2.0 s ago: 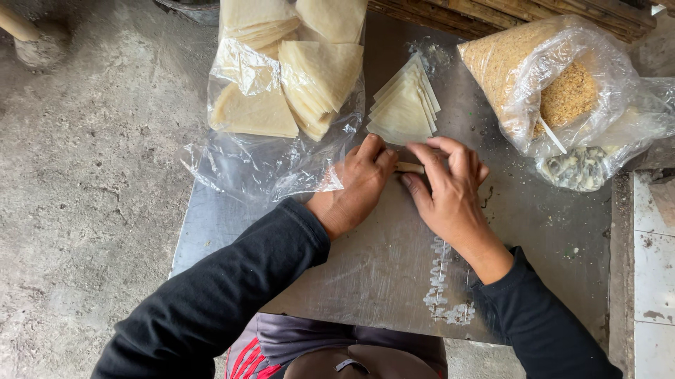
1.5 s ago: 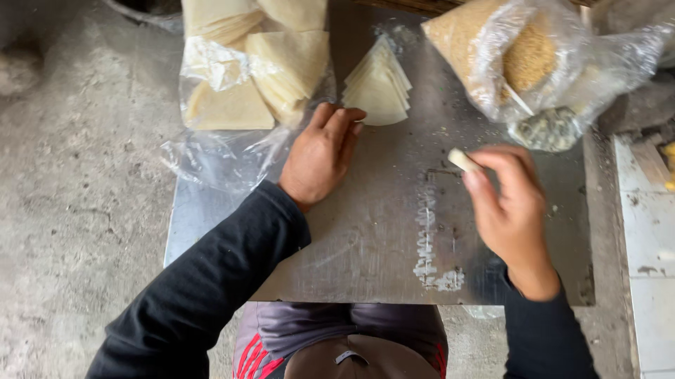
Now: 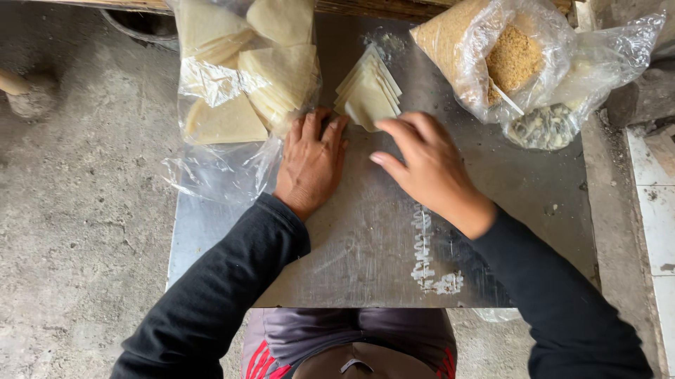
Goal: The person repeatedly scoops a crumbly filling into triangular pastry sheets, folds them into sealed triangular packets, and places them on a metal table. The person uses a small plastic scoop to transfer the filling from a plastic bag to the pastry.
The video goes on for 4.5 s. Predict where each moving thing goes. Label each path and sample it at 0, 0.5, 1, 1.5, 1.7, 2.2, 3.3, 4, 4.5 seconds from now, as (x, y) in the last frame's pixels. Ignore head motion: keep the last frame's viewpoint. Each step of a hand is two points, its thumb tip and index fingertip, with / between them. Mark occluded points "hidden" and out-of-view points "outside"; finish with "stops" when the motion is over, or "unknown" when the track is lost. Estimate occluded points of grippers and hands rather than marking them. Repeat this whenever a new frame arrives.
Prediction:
triangular pastry sheet: (368, 102) (384, 75) (381, 146) (378, 161) (375, 163) (378, 173) stops
small white plastic scoop: (505, 98) (505, 98) (505, 98) (505, 98) (505, 98) (507, 100) (512, 87) (413, 167) (391, 176)
left hand: (343, 143)/(342, 114) (349, 146)/(340, 117) (358, 161)/(356, 143) (356, 179)/(349, 157) (356, 183)/(346, 159) (355, 180)/(346, 157) (353, 186)/(348, 164) stops
right hand: (378, 158)/(384, 124) (390, 52)/(390, 52) (383, 166)/(379, 156) (373, 194)/(365, 182) (371, 198)/(363, 186) (506, 110)/(515, 97) (530, 94)/(525, 89) (435, 169)/(427, 166) (411, 183)/(403, 173)

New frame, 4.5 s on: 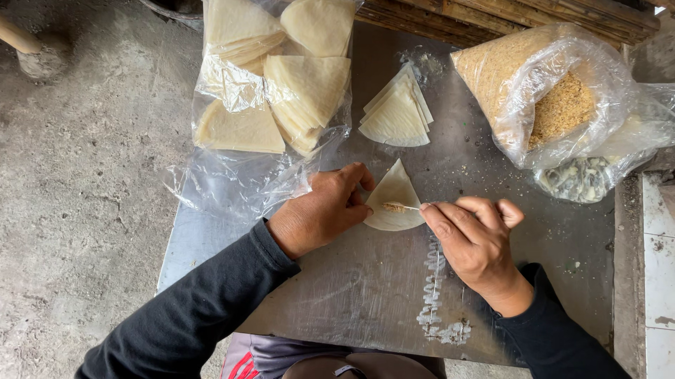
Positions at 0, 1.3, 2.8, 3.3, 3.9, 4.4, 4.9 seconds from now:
small white plastic scoop: (409, 207) (559, 126) (406, 206) (430, 198) (541, 138) (545, 144) (545, 144)
left hand: (366, 211)/(366, 188) (367, 210)/(366, 191) (364, 209)/(366, 189) (364, 209)/(367, 191) (366, 204)/(367, 188) (369, 203)/(373, 189) (378, 211)/(379, 194)
right hand: (428, 217)/(422, 206) (581, 150)/(574, 147) (426, 213)/(422, 205) (451, 206)/(457, 201) (563, 146)/(560, 133) (431, 224)/(427, 214) (420, 219)/(420, 210)

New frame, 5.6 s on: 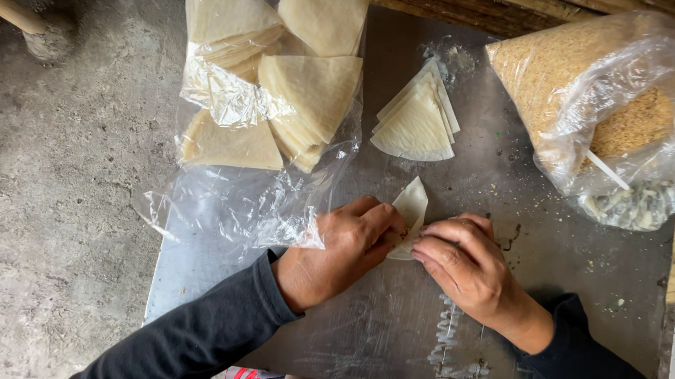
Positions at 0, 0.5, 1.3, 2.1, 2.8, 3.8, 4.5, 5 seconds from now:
left hand: (396, 242)/(395, 229) (381, 257)/(397, 239) (386, 280)/(399, 246) (395, 242)/(396, 224) (399, 243)/(391, 232) (390, 241)/(388, 223) (395, 229)/(390, 213) (395, 232)/(400, 208)
right hand: (413, 257)/(418, 241) (413, 269)/(413, 245) (413, 261)/(409, 244) (418, 248)/(423, 234) (407, 261)/(412, 242) (406, 247)/(410, 231) (411, 238)/(415, 222) (418, 229)/(421, 212)

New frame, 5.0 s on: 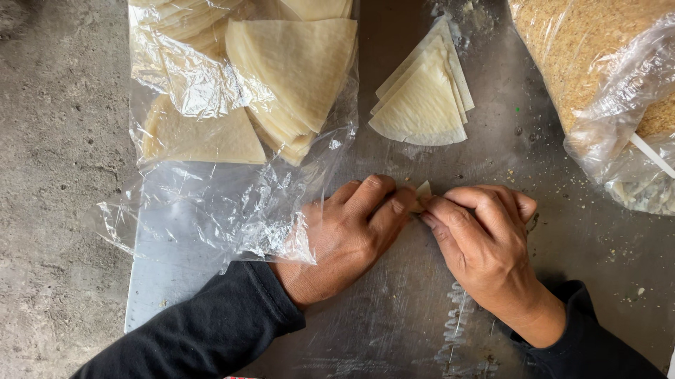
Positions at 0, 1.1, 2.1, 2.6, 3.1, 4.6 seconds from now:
triangular pastry sheet: (420, 105) (420, 105) (420, 105) (420, 105) (420, 105) (419, 158)
left hand: (398, 224)/(403, 197) (386, 222)/(403, 194) (397, 211)/(412, 188) (358, 181)/(362, 169) (361, 156)/(370, 124) (383, 168)/(387, 144)
right hand: (423, 217)/(427, 200) (421, 231)/(431, 193) unknown

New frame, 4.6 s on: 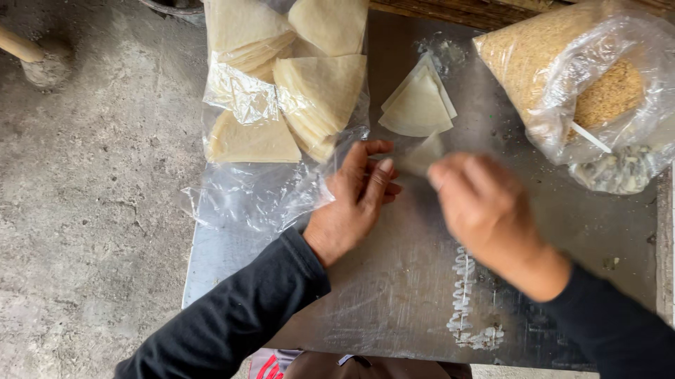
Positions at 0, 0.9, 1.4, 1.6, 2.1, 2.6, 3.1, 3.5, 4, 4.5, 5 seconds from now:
triangular pastry sheet: (420, 157) (421, 200) stops
small white plastic scoop: hidden (577, 131) (600, 117) (587, 123) (639, 124) (452, 206) (426, 209) (432, 212) (476, 193) (595, 124) (602, 131)
left hand: (393, 169)/(393, 152) (389, 207)/(387, 180) (386, 207)/(386, 182) (387, 208)/(386, 184) (386, 209)/(387, 186) (389, 218)/(389, 191) (385, 219)/(390, 193) (386, 219)/(390, 194) (389, 219)/(393, 196) (394, 205)/(398, 192) (398, 214)/(401, 195)
right hand: (443, 170)/(442, 167) (578, 141)/(587, 131) (622, 133)/(612, 123) (609, 129)/(596, 125) (655, 136)/(647, 133) (470, 210)/(461, 203) (442, 217)/(436, 205) (446, 222)/(441, 211) (505, 208)/(511, 200) (615, 147)/(625, 126) (457, 223)/(442, 212)

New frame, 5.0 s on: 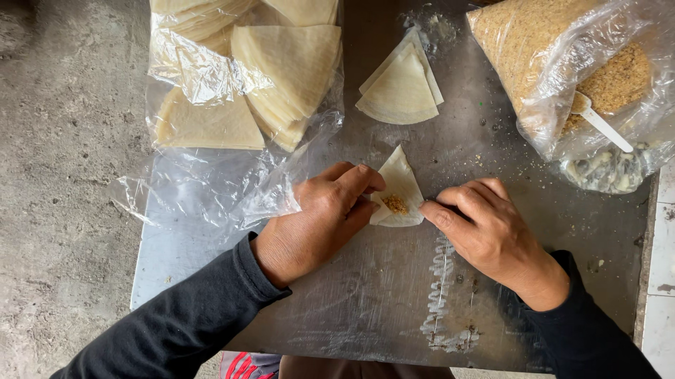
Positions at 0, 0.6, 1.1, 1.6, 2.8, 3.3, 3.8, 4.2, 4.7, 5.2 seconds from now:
triangular pastry sheet: (397, 194) (395, 191) (394, 190) (395, 187) (396, 190) (398, 189) (394, 190) (392, 188) (393, 186) (393, 178)
left hand: (373, 209)/(377, 188) (384, 212)/(385, 192) (378, 216)/(386, 198) (367, 216)/(381, 201) (382, 212)/(384, 196) (384, 214)/(385, 195) (376, 206)/(368, 198) (376, 204)/(367, 191) (379, 190)/(372, 176) (378, 189)/(374, 175)
right hand: (438, 218)/(423, 206) (408, 216)/(405, 205) (399, 220)/(395, 210) (395, 248)/(396, 212) (404, 214)/(402, 201) (397, 222)/(399, 207) (394, 217)/(395, 206) (396, 213)/(395, 199) (395, 202)/(398, 188) (401, 189)/(403, 174)

